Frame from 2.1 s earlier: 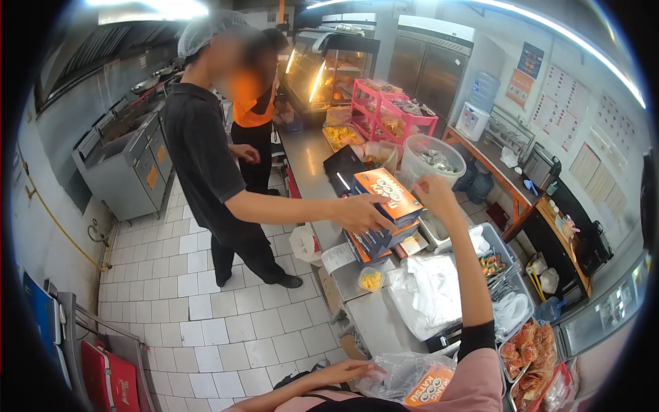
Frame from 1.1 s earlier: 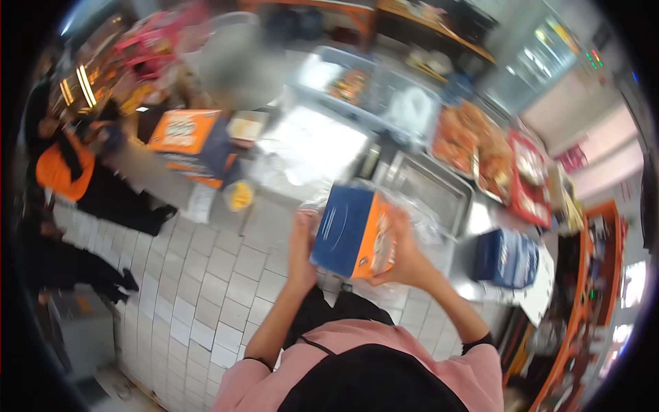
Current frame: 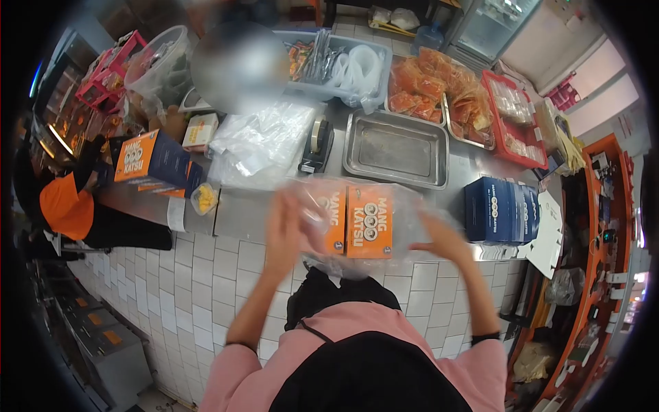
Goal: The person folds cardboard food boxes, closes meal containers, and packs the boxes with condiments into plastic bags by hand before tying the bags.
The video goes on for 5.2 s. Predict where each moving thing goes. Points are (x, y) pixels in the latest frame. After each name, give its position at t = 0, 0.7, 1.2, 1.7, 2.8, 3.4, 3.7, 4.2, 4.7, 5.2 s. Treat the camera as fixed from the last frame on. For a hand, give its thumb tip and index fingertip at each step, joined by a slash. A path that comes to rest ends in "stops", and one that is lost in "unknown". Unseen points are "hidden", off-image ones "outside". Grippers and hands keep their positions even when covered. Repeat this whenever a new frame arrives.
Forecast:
orange and navy katsu box: (150, 160) (150, 160) (150, 160) hidden (175, 233) (361, 229) (374, 203) (370, 213) stops
orange and navy katsu box: (165, 180) (165, 180) (165, 180) (165, 180) (165, 180) (165, 180) (165, 180) (165, 180) (165, 180) (148, 166)
clear plastic carrier bag: (362, 225) (375, 225) (394, 225) (285, 265) hidden (312, 216) (316, 205) (360, 215) (272, 213) (208, 245)
left hand: (289, 194)/(310, 185) (373, 227)/(370, 196) (383, 244)/(384, 239) (249, 250)/(276, 247) (200, 214)/(224, 211) (269, 215)/(290, 224) (331, 248)/(346, 250) (357, 260)/(368, 247) (227, 196)/(259, 210) (200, 261)/(214, 264)
right hand: (409, 246)/(415, 202) (396, 236)/(391, 223) (462, 293)/(482, 286) (300, 263)/(315, 241) (200, 264)/(143, 157) (344, 233)/(374, 194) (357, 216)/(384, 189) (407, 272)/(415, 258) (312, 166)/(323, 141) (146, 187)/(134, 152)

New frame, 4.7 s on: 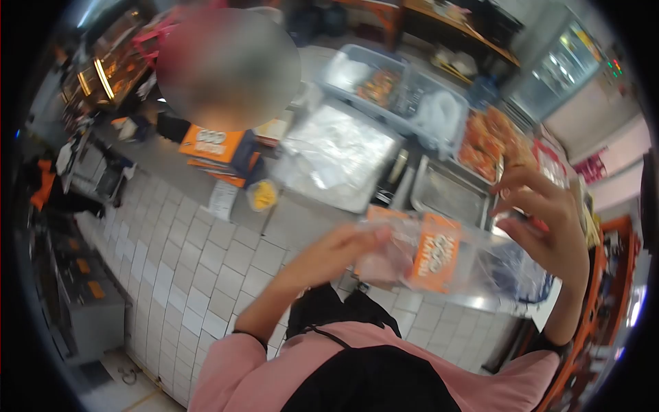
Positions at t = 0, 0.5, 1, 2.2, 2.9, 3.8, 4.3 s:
orange and navy katsu box: (216, 145) (216, 141) (327, 125) (389, 241) stops
orange and navy katsu box: (220, 166) (220, 166) (220, 166) (220, 166) (224, 121) (450, 244) (444, 242)
clear plastic carrier bag: (438, 255) (323, 263) (364, 244) (345, 260) (338, 244) (418, 240) (445, 244)
left hand: (386, 227)/(399, 244) (304, 278)/(313, 281) (306, 208)/(329, 218) (299, 277)/(311, 278) (286, 236)/(298, 242) (374, 256)/(380, 247) (358, 246)/(370, 246)
right hand: (492, 231)/(502, 215) (204, 164)/(199, 122) (291, 164)/(305, 65) (221, 167)/(221, 151) (231, 156)/(209, 92) (427, 254)/(463, 241) (492, 325)/(505, 317)

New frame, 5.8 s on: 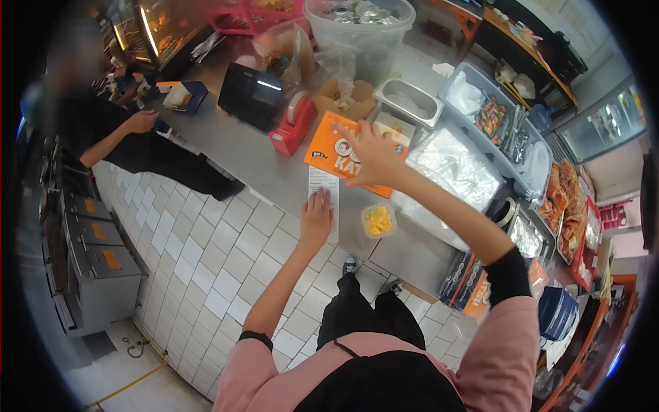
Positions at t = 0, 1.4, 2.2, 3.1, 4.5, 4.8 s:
orange and navy katsu box: (352, 154) (602, 313) (598, 307) (498, 287) stops
clear plastic carrier bag: (476, 301) (509, 298) (513, 303) (505, 293) stops
white paper receipt: (323, 201) (335, 166) stops
left hand: (333, 211)/(327, 189) (462, 331)/(481, 326) (498, 312)/(502, 307) (506, 326)/(509, 300) (384, 239)/(390, 209) (381, 239)/(386, 204)

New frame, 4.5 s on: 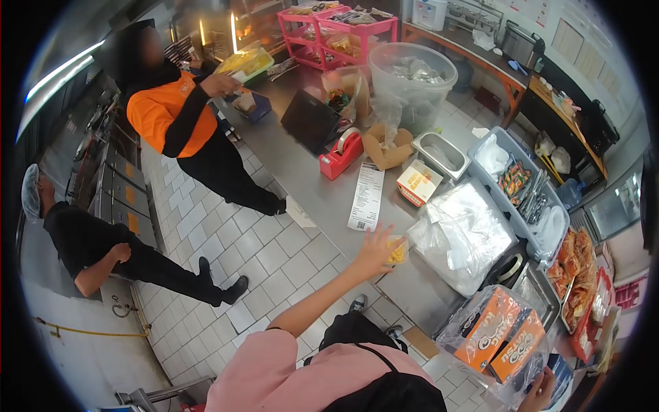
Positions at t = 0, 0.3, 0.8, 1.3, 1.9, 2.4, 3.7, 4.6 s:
orange and navy katsu box: (518, 348) (518, 348) (518, 348) (518, 348) (518, 348) (518, 348) (547, 379) (520, 347)
orange and navy katsu box: (487, 330) (487, 330) (487, 330) (487, 330) (487, 330) (487, 330) (544, 374) (502, 345)
clear plastic carrier bag: (496, 342) (496, 342) (496, 342) (496, 342) (496, 342) (496, 342) (549, 378) (498, 332)
small cup of yellow food: (394, 250) (395, 251) (423, 181) stops
left hand: (394, 264)/(404, 237) (391, 266)/(403, 235) (428, 201)/(424, 168) (426, 235)/(420, 203) (348, 273)/(348, 248) unknown
right hand: (543, 373)/(549, 367) (535, 385)/(540, 379) outside outside/(489, 411) (481, 380)/(506, 370) (507, 387)/(515, 381) (570, 401)/(580, 383) (521, 329)/(517, 321)

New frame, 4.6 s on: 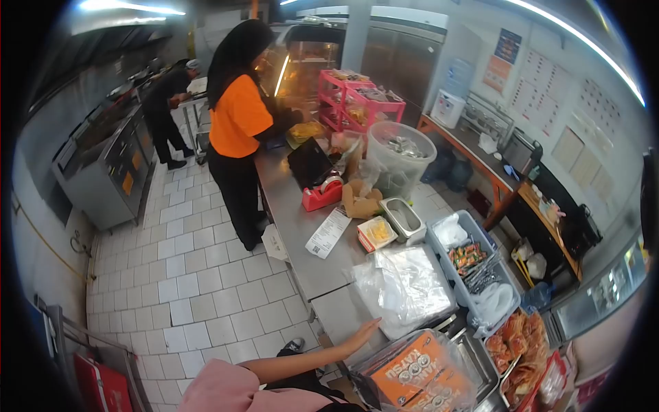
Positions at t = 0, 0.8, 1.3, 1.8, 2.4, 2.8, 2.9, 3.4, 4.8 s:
clear plastic carrier bag: (417, 376) (424, 368) hidden hidden (406, 362) stops
left hand: (380, 327)/(382, 320) (419, 342)/(427, 338) unknown

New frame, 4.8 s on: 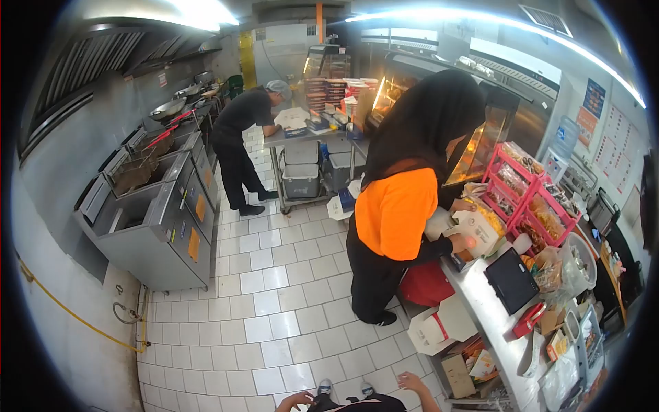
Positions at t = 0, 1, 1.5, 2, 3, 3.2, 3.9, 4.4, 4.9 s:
open meal box with rice and chicken: (472, 235) (472, 235) (472, 235) (472, 235) (472, 235) (472, 235) (475, 269) (497, 302) (509, 339)
left hand: (313, 401)/(310, 401) (401, 387)/(400, 389) (523, 364)/(522, 359) (547, 357)/(553, 344) outside outside (426, 406)/(426, 405) (455, 360)/(453, 358) (505, 351)/(493, 343)
right hand: (397, 381)/(397, 379) outside (523, 400)/(521, 398) unknown

